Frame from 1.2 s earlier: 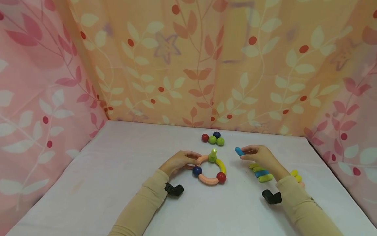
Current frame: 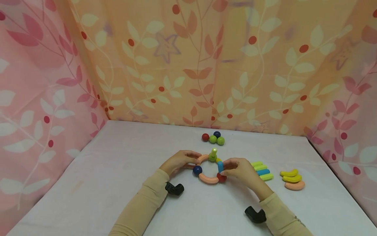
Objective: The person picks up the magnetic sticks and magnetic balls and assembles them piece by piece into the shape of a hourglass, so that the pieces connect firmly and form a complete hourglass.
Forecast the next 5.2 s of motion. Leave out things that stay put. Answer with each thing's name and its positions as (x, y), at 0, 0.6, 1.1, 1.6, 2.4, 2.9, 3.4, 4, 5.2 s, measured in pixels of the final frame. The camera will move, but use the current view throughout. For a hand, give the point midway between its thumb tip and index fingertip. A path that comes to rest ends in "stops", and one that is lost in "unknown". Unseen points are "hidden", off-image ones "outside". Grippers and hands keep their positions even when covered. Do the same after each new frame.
blue magnetic stick: (221, 167) (222, 166) (223, 158) (221, 155) stops
lime green magnetic stick: (256, 164) (256, 164) (256, 164) (256, 164) (256, 164) (255, 165) (252, 161) (235, 158) (216, 169)
right hand: (220, 171) (223, 174) (226, 164) (224, 161) (256, 158) (255, 162) (253, 160) (233, 159) (218, 172)

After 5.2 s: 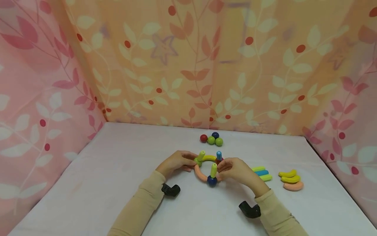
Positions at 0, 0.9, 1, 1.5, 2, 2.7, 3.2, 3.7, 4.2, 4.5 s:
left hand: (197, 161) (201, 162) (201, 162) (201, 160) (200, 160) (201, 160) (200, 160) (205, 161) (206, 163) (207, 165)
right hand: (216, 173) (221, 167) (221, 167) (220, 164) (219, 162) (220, 163) (218, 158) (214, 161) (212, 163) (213, 165)

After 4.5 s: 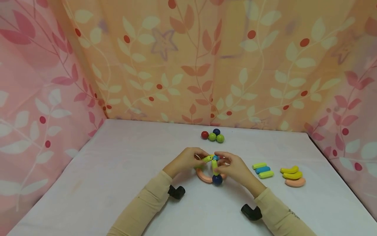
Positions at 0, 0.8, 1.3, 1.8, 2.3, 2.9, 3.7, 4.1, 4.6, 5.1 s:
red magnetic ball: (204, 135) (204, 135) (204, 135) (205, 136) (200, 143) (209, 145) (214, 153) stops
left hand: (208, 161) (209, 158) (201, 132) (206, 135) (201, 143) (208, 144) (214, 154) (207, 161) (202, 162) (202, 163)
right hand: (214, 162) (216, 162) (219, 174) (221, 173) (221, 170) (221, 169) (220, 170) (221, 170) (232, 160) (258, 162)

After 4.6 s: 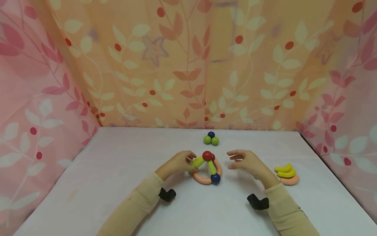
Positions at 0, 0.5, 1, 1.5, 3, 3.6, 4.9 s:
lime green magnetic stick: (254, 166) (254, 166) (250, 164) (235, 152) (206, 145) stops
right hand: (227, 162) (253, 162) (249, 164) (234, 154) (223, 143) (250, 155) (252, 170)

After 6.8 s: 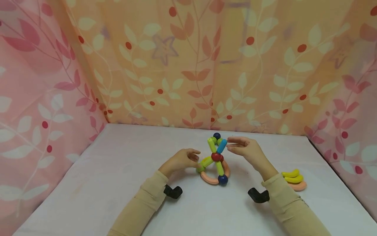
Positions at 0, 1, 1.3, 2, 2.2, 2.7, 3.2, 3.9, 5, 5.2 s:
green magnetic ball: (220, 142) (222, 132) (222, 130) (210, 132) (209, 132) (208, 134) stops
green magnetic ball: (214, 140) (214, 140) (214, 140) (214, 140) (214, 140) (214, 140) (214, 140) hidden (229, 137) (231, 135)
left hand: (201, 159) (212, 149) stops
right hand: (227, 143) (222, 143) (221, 129) (210, 129) (209, 130) (207, 132) (219, 129) (213, 137) (228, 135) (231, 133)

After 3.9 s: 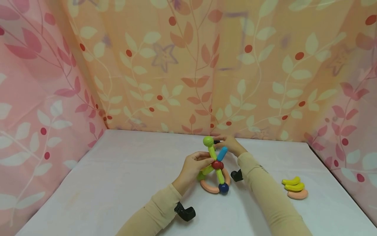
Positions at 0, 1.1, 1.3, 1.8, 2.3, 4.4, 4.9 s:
yellow curved magnetic stick: (292, 182) (292, 182) (292, 182) (292, 182) (292, 182) hidden (249, 142)
right hand: (212, 143) (228, 141) (230, 139) (226, 141) (226, 141) unknown

